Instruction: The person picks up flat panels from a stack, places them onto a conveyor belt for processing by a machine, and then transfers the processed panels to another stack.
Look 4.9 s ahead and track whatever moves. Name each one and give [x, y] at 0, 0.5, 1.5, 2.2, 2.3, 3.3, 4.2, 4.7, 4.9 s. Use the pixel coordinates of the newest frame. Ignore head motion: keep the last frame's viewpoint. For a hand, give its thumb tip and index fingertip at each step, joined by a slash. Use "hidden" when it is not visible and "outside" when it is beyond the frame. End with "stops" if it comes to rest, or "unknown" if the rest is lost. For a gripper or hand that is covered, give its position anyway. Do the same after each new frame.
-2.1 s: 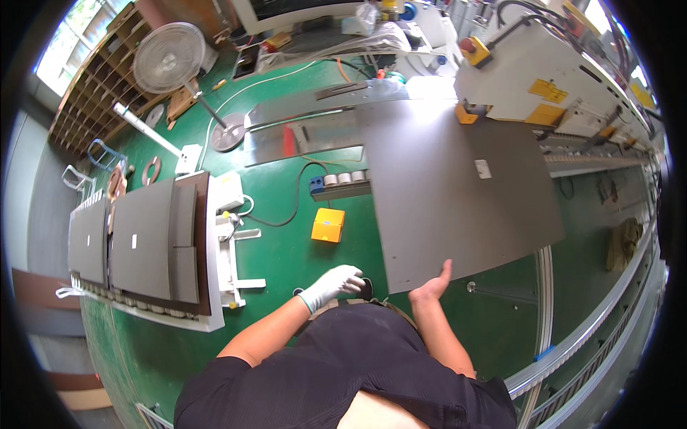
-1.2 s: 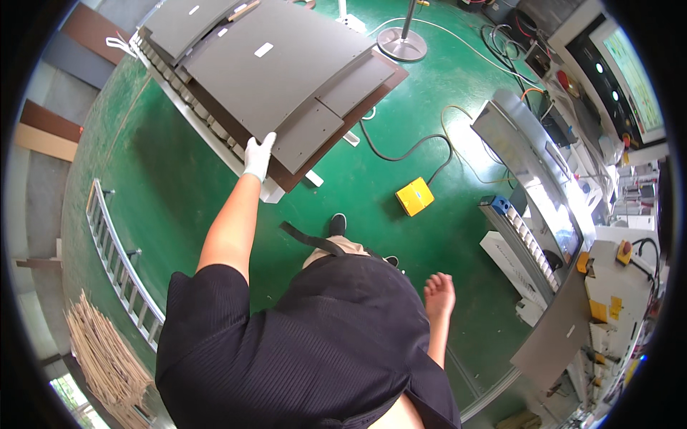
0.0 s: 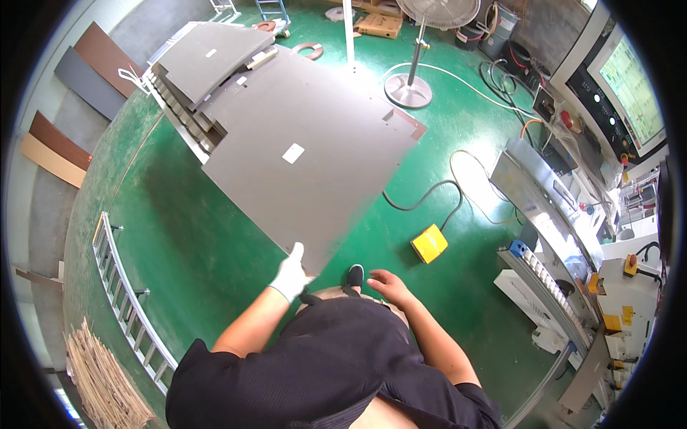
large square gray panel: [301, 156] [369, 187] [519, 263] [574, 305] [579, 311] [596, 338] [594, 376] stops
left hand: [300, 243]/[313, 246] [283, 225]/[294, 224] [351, 217]/[354, 227] [456, 259]/[447, 259] [464, 269]/[454, 268] [523, 274]/[522, 256] [522, 265]/[527, 247] [370, 254]/[369, 259] [303, 226]/[306, 231]
right hand: [372, 278]/[373, 273] [420, 268]/[414, 266] [510, 323]/[500, 321] [521, 345]/[517, 335] [524, 349]/[521, 339] [534, 362]/[532, 347] [524, 345]/[520, 345] [457, 350]/[454, 352] [460, 334]/[456, 336]

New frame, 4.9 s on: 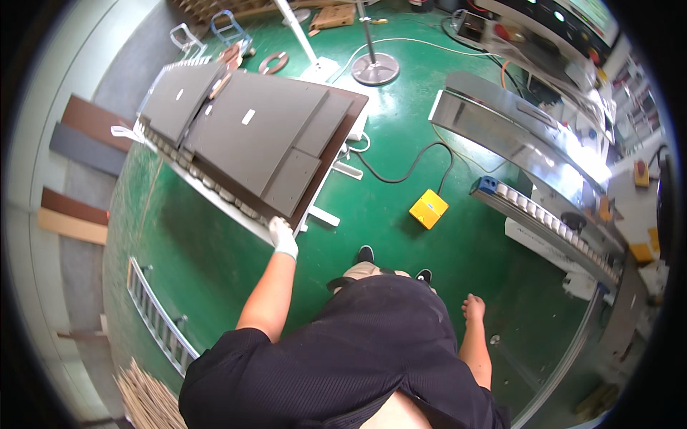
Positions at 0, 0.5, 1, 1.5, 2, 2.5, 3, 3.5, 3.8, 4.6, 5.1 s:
large square gray panel: [255, 127] [228, 130] [230, 128] [224, 161] [265, 168] [319, 173] [416, 190] [524, 206] [544, 211] [554, 235] [579, 264]
left hand: [277, 217]/[280, 221] [267, 186]/[254, 197] [246, 191]/[253, 196] [266, 232]/[280, 232] [277, 228]/[292, 224] [256, 213]/[268, 216] [303, 193]/[314, 201] [361, 180]/[367, 183] [387, 178]/[392, 183] [506, 231]/[500, 228] [518, 207]/[504, 197]
right hand: [468, 293]/[465, 296] [424, 260]/[427, 260] [424, 311]/[424, 314] [386, 244]/[387, 244] [361, 208]/[357, 212] [434, 219]/[426, 224] [499, 266]/[484, 279] [551, 286]/[535, 272] [531, 287]/[522, 272] [579, 316]/[577, 303] [553, 299]/[544, 292]

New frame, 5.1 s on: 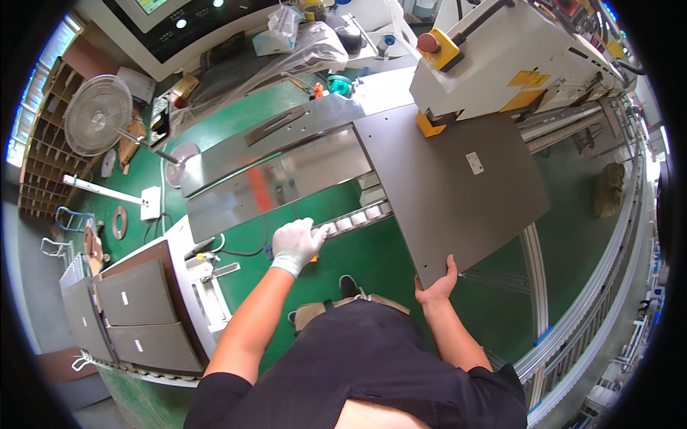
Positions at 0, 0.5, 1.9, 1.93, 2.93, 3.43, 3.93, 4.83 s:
large square gray panel: [462, 182] [495, 158] hidden hidden [585, 126] [585, 126] [585, 126] hidden
long narrow gray panel: [148, 346] hidden [174, 342] [177, 343] [226, 253] [265, 221] [309, 199] [370, 170]
left hand: [327, 229]/[310, 231] [322, 219]/[312, 218] [225, 366]/[230, 358] [226, 366]/[231, 356] [169, 307]/[172, 296] [180, 275]/[188, 260] [223, 252]/[239, 246] [269, 205]/[263, 178]
right hand: [450, 255]/[437, 254] [498, 229]/[489, 227] [220, 341]/[225, 333] [216, 345]/[221, 338] [325, 174]/[334, 170] [306, 215]/[306, 194] [362, 180]/[365, 166] [385, 174]/[386, 168]

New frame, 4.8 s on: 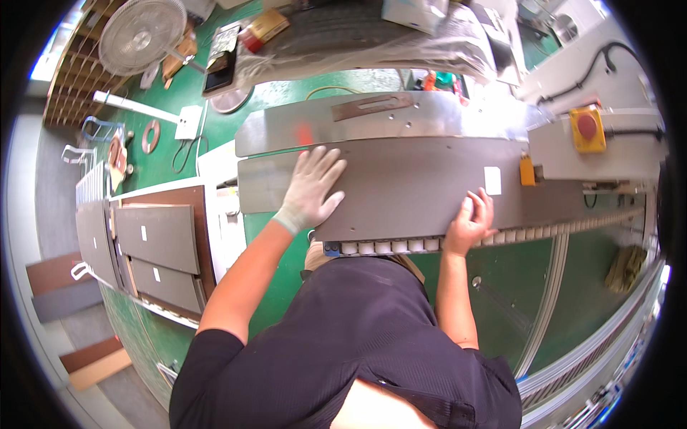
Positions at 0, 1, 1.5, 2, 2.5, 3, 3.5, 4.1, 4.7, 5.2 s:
long wide gray panel: [153, 235] [153, 235] [156, 247] [185, 247] [269, 220] [323, 203] [391, 199] [482, 215] [529, 192] [537, 224]
left hand: [339, 195]/[340, 162] [217, 262]/[224, 257] [231, 264]/[241, 259] [178, 260]/[184, 249] [198, 242]/[207, 233] [218, 236]/[232, 230] [243, 221]/[257, 220] [278, 199]/[281, 185] [281, 191]/[275, 164] [220, 216]/[206, 206]
right hand: [467, 200]/[470, 194] [469, 174]/[477, 168] [242, 239]/[252, 240] [284, 240]/[290, 236] [414, 209]/[425, 216] [359, 232]/[369, 221] [450, 233]/[456, 220] [440, 212]/[455, 204] [474, 218]/[473, 211] [445, 202]/[449, 193]

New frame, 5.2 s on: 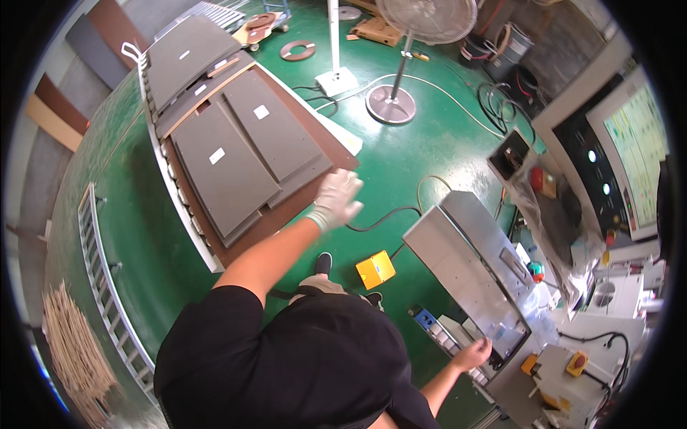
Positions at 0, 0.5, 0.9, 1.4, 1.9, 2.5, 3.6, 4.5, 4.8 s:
short narrow gray panel: [266, 120] [260, 126] [289, 160] [343, 201] [448, 268] [471, 284] [534, 357] hidden hidden
left hand: [358, 205]/[357, 185] [307, 208]/[298, 182] [304, 231]/[307, 222] [276, 162]/[295, 160] [355, 201]/[366, 200] [369, 231]/[396, 208] [483, 322]/[499, 306] [395, 242]/[407, 225] [214, 206]/[205, 216]
right hand: [481, 342]/[486, 339] [345, 246]/[344, 243] [345, 219]/[344, 220] [414, 289]/[413, 282] [474, 347]/[470, 340] [475, 323]/[471, 322] [487, 343]/[484, 346] [446, 316]/[446, 315] [452, 316]/[454, 316]

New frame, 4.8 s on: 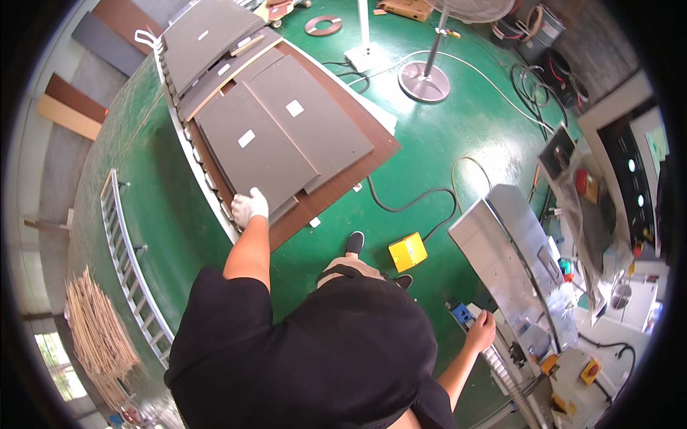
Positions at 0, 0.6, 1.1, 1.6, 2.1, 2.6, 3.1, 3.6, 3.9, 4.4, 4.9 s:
medium rectangular gray panel: [251, 145] [254, 155] [260, 180] [288, 171] [436, 254] [474, 286] [501, 306] [520, 334] [531, 354] [543, 373] [543, 394]
left hand: [250, 190]/[239, 199] [243, 213]/[248, 219] [257, 235]/[276, 248] [257, 196]/[271, 187] [331, 205]/[343, 202] [383, 230]/[391, 224] [423, 257]/[427, 257] [481, 282]/[503, 267] [501, 308]/[522, 295] [504, 308]/[521, 293] [511, 312]/[526, 298]
right hand: [485, 312]/[486, 312] [411, 255]/[418, 251] [329, 225]/[329, 223] [372, 201]/[369, 189] [518, 299]/[512, 296] [522, 327]/[524, 329] [486, 337]/[496, 333] [504, 361]/[513, 356] [513, 379]/[523, 375] [510, 357]/[518, 355] [521, 381]/[525, 380]

